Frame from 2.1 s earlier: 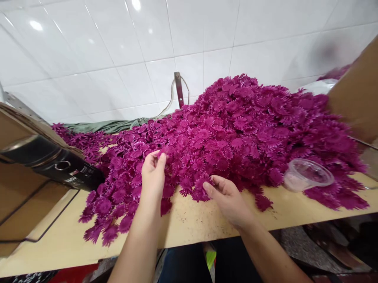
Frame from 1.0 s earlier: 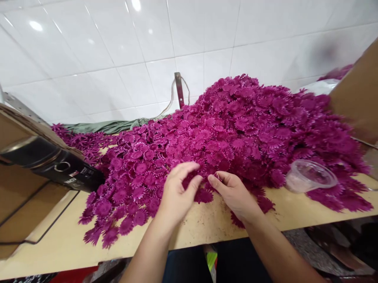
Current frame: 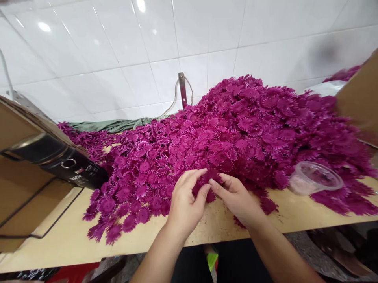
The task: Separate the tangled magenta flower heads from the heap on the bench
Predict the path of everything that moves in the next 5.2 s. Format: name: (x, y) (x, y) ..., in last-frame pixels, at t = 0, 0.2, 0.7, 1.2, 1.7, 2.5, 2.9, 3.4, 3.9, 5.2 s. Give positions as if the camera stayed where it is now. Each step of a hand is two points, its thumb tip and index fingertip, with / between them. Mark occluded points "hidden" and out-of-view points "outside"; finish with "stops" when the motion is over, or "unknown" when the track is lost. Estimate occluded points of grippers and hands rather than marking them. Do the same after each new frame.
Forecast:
stack of magenta flower heads: (207, 180) (205, 189) (209, 185) (198, 183) (198, 183) (191, 183) (183, 186) (199, 177) (196, 180) (165, 155)
left hand: (205, 185)/(208, 172) (213, 190)/(216, 182) (211, 187)/(216, 184) (206, 176)/(198, 188) (202, 179)/(194, 194) (194, 177)/(190, 193) (181, 175)/(181, 193) (202, 177)/(202, 171) (200, 178)/(200, 181) (165, 155)/(170, 153)
right hand: (207, 182)/(205, 185) (209, 178)/(209, 191) (219, 173)/(220, 195) (203, 186)/(202, 177) (209, 175)/(210, 179) (192, 187)/(190, 185) (216, 159)/(219, 162) (202, 180)/(203, 176) (210, 183)/(211, 182) (232, 129)/(237, 124)

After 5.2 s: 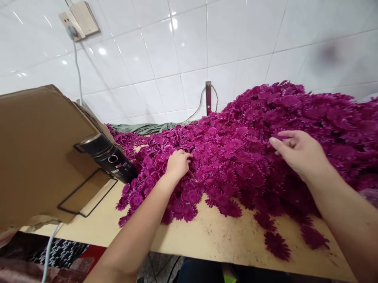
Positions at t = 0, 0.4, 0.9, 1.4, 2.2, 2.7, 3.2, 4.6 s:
small magenta flower piece: hidden (188, 153) (221, 167) (221, 187) (243, 176) outside outside hidden
left hand: (189, 160)/(193, 159) (186, 149)/(188, 149) (211, 167)/(218, 167) (228, 191)/(223, 188) (251, 183)/(246, 168) (246, 190)/(252, 185) (252, 197)/(261, 196) (230, 173)/(228, 179)
right hand: (266, 140)/(272, 135) (258, 152)/(256, 148) (222, 161)/(217, 170) (227, 182)/(218, 179) (248, 172)/(234, 170) outside outside (232, 178)/(224, 170)

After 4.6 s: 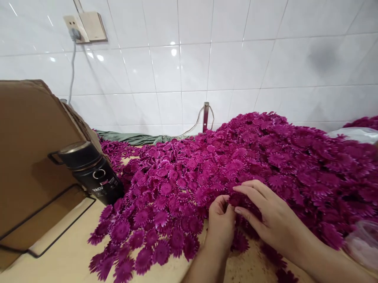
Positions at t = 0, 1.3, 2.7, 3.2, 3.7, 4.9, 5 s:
bunch of magenta flower heads: (236, 201) (229, 202) (235, 202) (229, 197) (227, 197) (229, 197) (231, 195)
left hand: (242, 198)/(235, 204) (228, 189)/(227, 209) (243, 199)/(238, 201) (232, 190)/(232, 203) (232, 191)/(230, 202) (230, 189)/(231, 204) (238, 193)/(235, 205)
right hand: (242, 204)/(232, 194) (230, 205)/(228, 197) (251, 154)/(251, 147) (230, 195)/(226, 197) (239, 172)/(233, 164) (231, 196)/(230, 198) (235, 185)/(235, 189)

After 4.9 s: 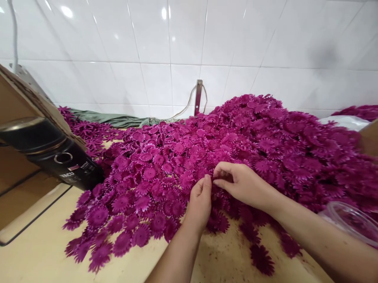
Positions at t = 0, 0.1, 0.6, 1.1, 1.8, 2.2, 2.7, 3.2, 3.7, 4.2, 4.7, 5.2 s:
magenta flower head: hidden hidden hidden hidden hidden hidden (242, 137) (242, 135) (216, 182) hidden hidden hidden
left hand: (215, 174)/(215, 189) (223, 179)/(219, 190) (225, 180)/(220, 188) (223, 179)/(219, 190) (216, 175)/(215, 190) (222, 180)/(220, 184) (213, 174)/(214, 188) (222, 181)/(215, 189) (211, 173)/(211, 187) (224, 185)/(220, 193) (217, 176)/(211, 189) (221, 180)/(219, 186)
right hand: (216, 181)/(215, 183) (221, 170)/(221, 174) (223, 167)/(218, 163) (221, 164)/(219, 169) (216, 177)/(215, 182) (245, 140)/(246, 128) (213, 187)/(208, 183) (237, 142)/(234, 141) (212, 188)/(213, 187) (249, 138)/(248, 139) (211, 181)/(208, 179) (217, 172)/(214, 176)

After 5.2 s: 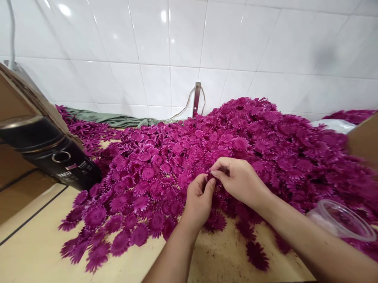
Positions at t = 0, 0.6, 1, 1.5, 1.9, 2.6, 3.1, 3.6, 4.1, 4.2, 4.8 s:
bunch of magenta flower heads: (211, 178) (207, 179) (211, 178) (210, 177) (212, 176) (208, 180) (210, 184) (203, 179) (203, 176) (210, 178) (217, 178)
magenta flower head: hidden hidden hidden hidden hidden hidden hidden hidden (215, 200) (219, 199) (255, 187)
left hand: (218, 179)/(217, 185) (211, 174)/(204, 187) (213, 175)/(209, 187) (216, 177)/(211, 182) (217, 177)/(212, 186) (214, 179)/(214, 173) (212, 181)/(218, 178) (205, 173)/(200, 183) (206, 174)/(201, 179) (215, 177)/(206, 186) (219, 170)/(210, 183)
right hand: (215, 171)/(211, 175) (213, 163)/(212, 162) (211, 174)/(212, 178) (230, 145)/(224, 139) (212, 178)/(206, 176) (210, 168)/(227, 181) (212, 176)/(223, 186) (211, 190)/(218, 199) (224, 199)/(220, 202) (224, 198)/(221, 200) (254, 183)/(250, 186)

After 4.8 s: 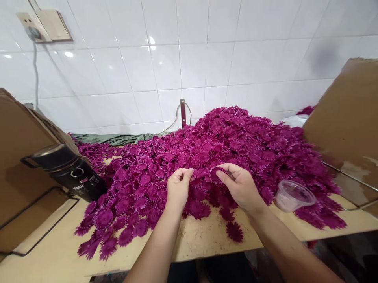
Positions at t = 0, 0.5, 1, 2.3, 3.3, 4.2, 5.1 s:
bunch of magenta flower heads: (194, 173) (211, 181) (205, 182) (177, 176) hidden hidden hidden
magenta flower head: (217, 175) (226, 183) (216, 193) (210, 171) hidden hidden hidden
left hand: (193, 166)/(190, 178) (210, 183)/(208, 174) (208, 183)/(205, 181) (184, 175)/(178, 171) (195, 180)/(198, 181) (183, 175)/(179, 177) (194, 174)/(195, 180)
right hand: (216, 171)/(215, 175) (226, 181)/(223, 179) (215, 190)/(214, 191) (213, 179)/(213, 179) (228, 197)/(225, 196) (210, 180)/(211, 181) (206, 187)/(212, 195)

